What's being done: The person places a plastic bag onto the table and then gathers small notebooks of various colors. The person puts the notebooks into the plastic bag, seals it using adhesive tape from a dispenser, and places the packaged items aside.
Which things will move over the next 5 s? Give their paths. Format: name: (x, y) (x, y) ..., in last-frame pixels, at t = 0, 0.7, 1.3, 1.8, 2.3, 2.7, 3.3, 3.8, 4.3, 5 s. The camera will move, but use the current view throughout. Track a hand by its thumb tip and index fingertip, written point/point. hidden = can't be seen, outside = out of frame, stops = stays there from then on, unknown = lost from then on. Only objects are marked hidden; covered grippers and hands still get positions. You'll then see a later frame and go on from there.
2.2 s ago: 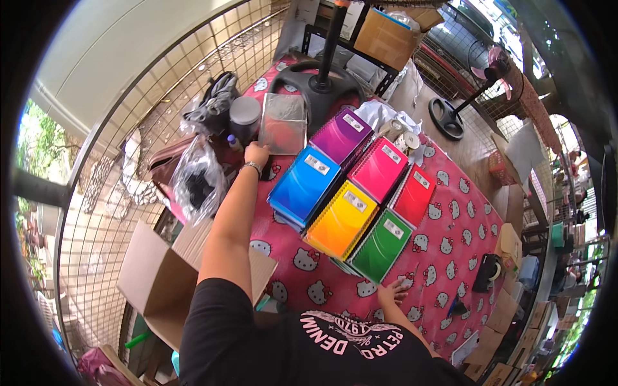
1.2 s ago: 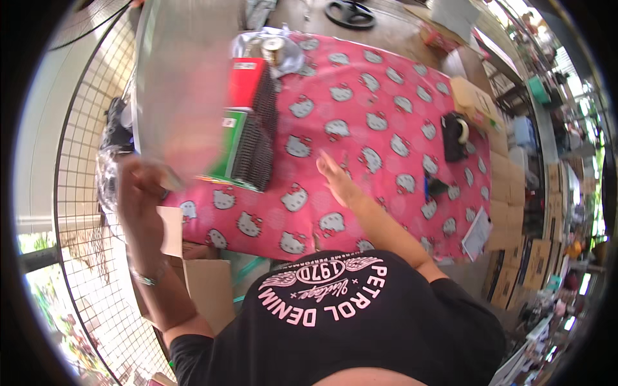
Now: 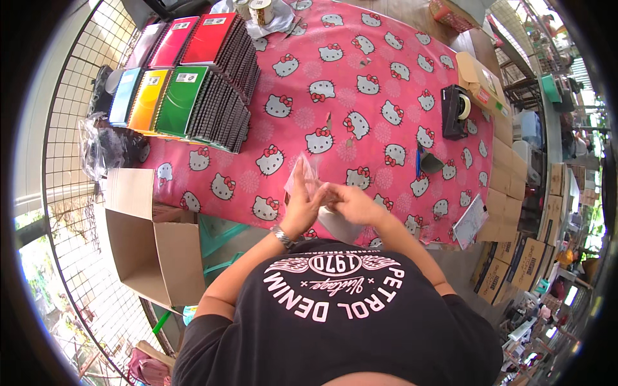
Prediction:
clear plastic bags: (319, 198) (325, 195) (327, 141) (320, 129) stops
blue-handled pliers: (418, 162) (418, 162) (418, 162) (418, 162) (422, 154) (380, 138) (274, 164) stops
bundle of small colorful spiral notebooks: (145, 44) (145, 44) (145, 44) (145, 44) (145, 44) (145, 44) (145, 44) (153, 42) (112, 70) (148, 173)
pink spiral notebook: (174, 41) (174, 41) (174, 41) (174, 41) (174, 41) (174, 41) (174, 41) (179, 42) (203, 35) (225, 34)
left hand: (321, 187)/(297, 158) (319, 188)/(314, 169) (339, 95)/(348, 93) (262, 188)/(257, 171) (278, 167)/(280, 157) (271, 164)/(270, 154) (191, 160)/(196, 152) (156, 51)/(146, 48) (116, 76)/(117, 65) (157, 179)/(146, 163)
right hand: (329, 204)/(318, 189) (336, 192)/(327, 188) (315, 187)/(310, 185) (425, 169)/(433, 164) (410, 165)/(420, 155) (377, 151)/(384, 136) (280, 145)/(280, 140) (195, 35)/(218, 15) (217, 16)/(241, 4) (231, 22)/(241, 12)

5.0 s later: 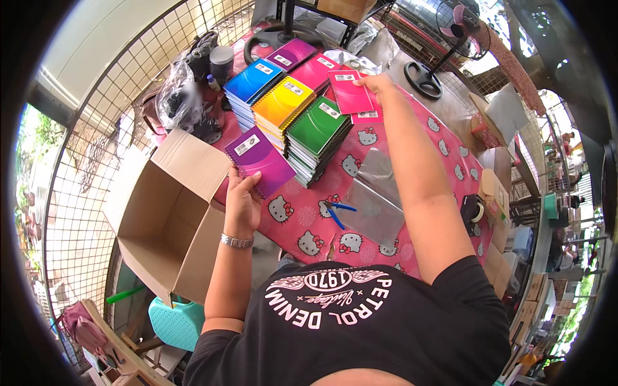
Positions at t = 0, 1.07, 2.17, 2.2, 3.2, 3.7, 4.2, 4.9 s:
bundle of small colorful spiral notebooks: (260, 162) (263, 182) (247, 182) (247, 182) (243, 184) (287, 223) (369, 240) (354, 254)
pink spiral notebook: (351, 92) (265, 184) hidden hidden hidden hidden hidden hidden
green spiral notebook: (318, 124) (327, 118) (240, 181) (240, 181) hidden hidden hidden hidden
yellow spiral notebook: (283, 102) (283, 102) (291, 98) (290, 95) (241, 187) (281, 226) hidden hidden
blue spiral notebook: (254, 80) (254, 80) (254, 80) (254, 80) (243, 82) (274, 208) hidden hidden
left hand: (259, 172)/(249, 152) (255, 187)/(248, 170) (240, 186)/(243, 176) (240, 187)/(242, 176) (227, 186)/(233, 175) (237, 194)/(270, 189) (364, 255)/(367, 228) (345, 261)/(357, 241)
right hand: (355, 83)/(362, 79) (332, 106)/(347, 88) (305, 85)/(311, 79) (306, 85)/(312, 78) (233, 104)/(240, 84) (290, 182)/(280, 175) (367, 258)/(389, 234) (378, 258)/(380, 238)

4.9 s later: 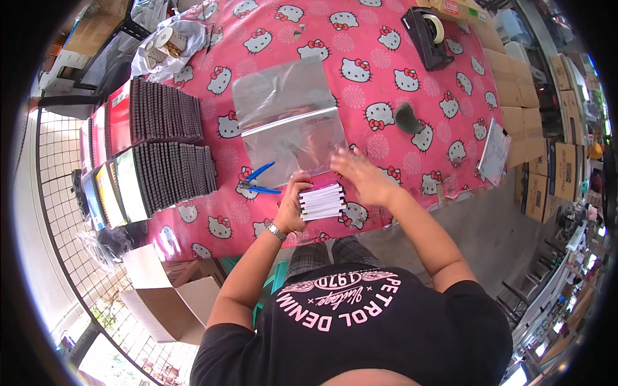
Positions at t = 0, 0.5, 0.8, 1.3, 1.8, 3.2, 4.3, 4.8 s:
clear plastic bags: (290, 120) (293, 121) (291, 103) stops
bundle of small colorful spiral notebooks: (322, 200) (323, 200) (326, 203) (329, 199) (323, 206) (298, 115) stops
left hand: (318, 214)/(311, 186) (322, 214)/(314, 187) (325, 216)/(316, 189) (330, 216)/(317, 185) (323, 217)/(311, 189) (286, 109)/(286, 114) (251, 181)/(249, 173) (270, 154)/(264, 142)
right hand: (352, 183)/(332, 163) (321, 125)/(327, 98) (294, 131)/(292, 101) (338, 214)/(338, 176) (333, 220)/(331, 182) (324, 103)/(324, 108) (281, 175)/(286, 172) (277, 156)/(274, 149)

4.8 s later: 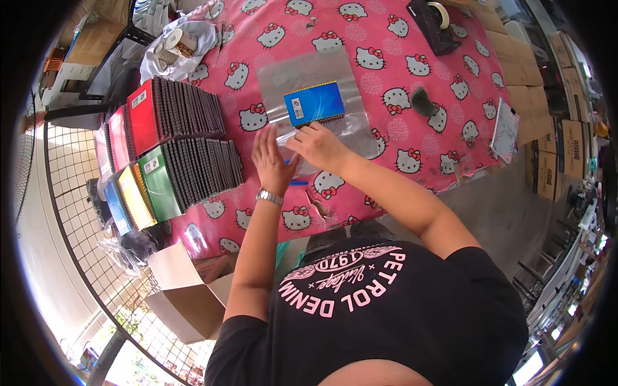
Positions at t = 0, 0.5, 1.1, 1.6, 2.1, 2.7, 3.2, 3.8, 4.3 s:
bundle of small colorful spiral notebooks: (315, 104) (315, 104) (309, 112) (312, 108) (312, 107) (311, 106) (307, 107) (312, 104) (303, 106)
left hand: (291, 147)/(285, 135) (305, 132)/(298, 111) (333, 142)/(322, 113) (334, 141)/(325, 114) (333, 140)/(326, 113) (300, 100)/(300, 87) (307, 110)/(304, 90) (306, 108)/(305, 107) (307, 121)/(298, 103)
right hand: (299, 147)/(296, 141) (342, 101)/(342, 96) (297, 83)/(298, 78) (305, 66)/(304, 64) (302, 67)/(299, 64) (313, 104)/(313, 101) (323, 97)/(320, 87) (289, 142)/(300, 108) (431, 41)/(447, 36)

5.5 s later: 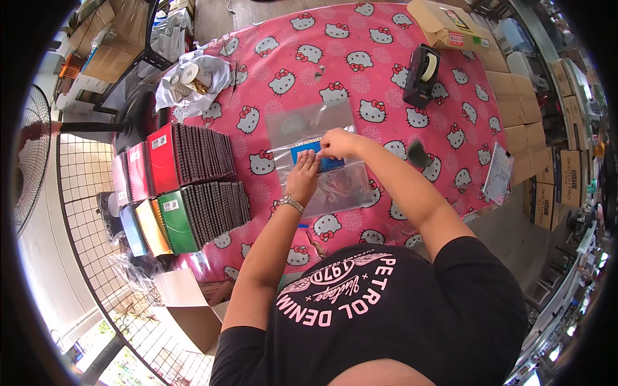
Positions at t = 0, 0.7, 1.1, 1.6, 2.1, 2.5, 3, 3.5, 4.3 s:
bundle of small colorful spiral notebooks: (317, 156) (315, 152) (314, 152) (314, 152) (315, 157) (317, 158) (319, 155) (334, 162) (342, 174)
right hand: (318, 154)/(328, 155) (441, 209)/(439, 217) (416, 232)/(427, 240) (423, 88)/(423, 93) (411, 103)/(409, 106) (321, 158)/(327, 155) (338, 152)/(347, 144) (368, 173)/(348, 176) (355, 193)/(352, 168)

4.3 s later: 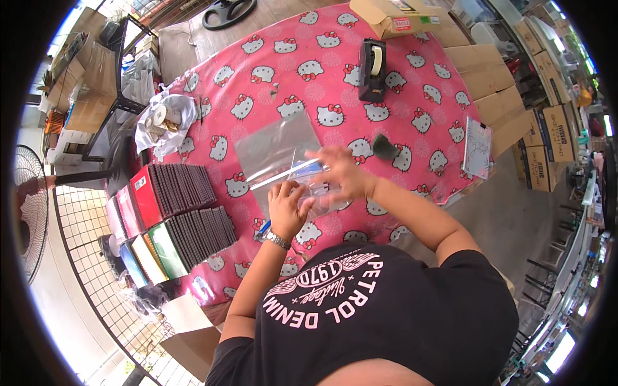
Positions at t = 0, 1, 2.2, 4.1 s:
left hand: (315, 198)/(305, 187) (327, 212)/(325, 188) (311, 204)/(316, 194) (313, 189)/(305, 185)
right hand: (323, 197)/(316, 175) (318, 175)/(324, 170) (318, 178)/(324, 165) (369, 106)/(370, 107)

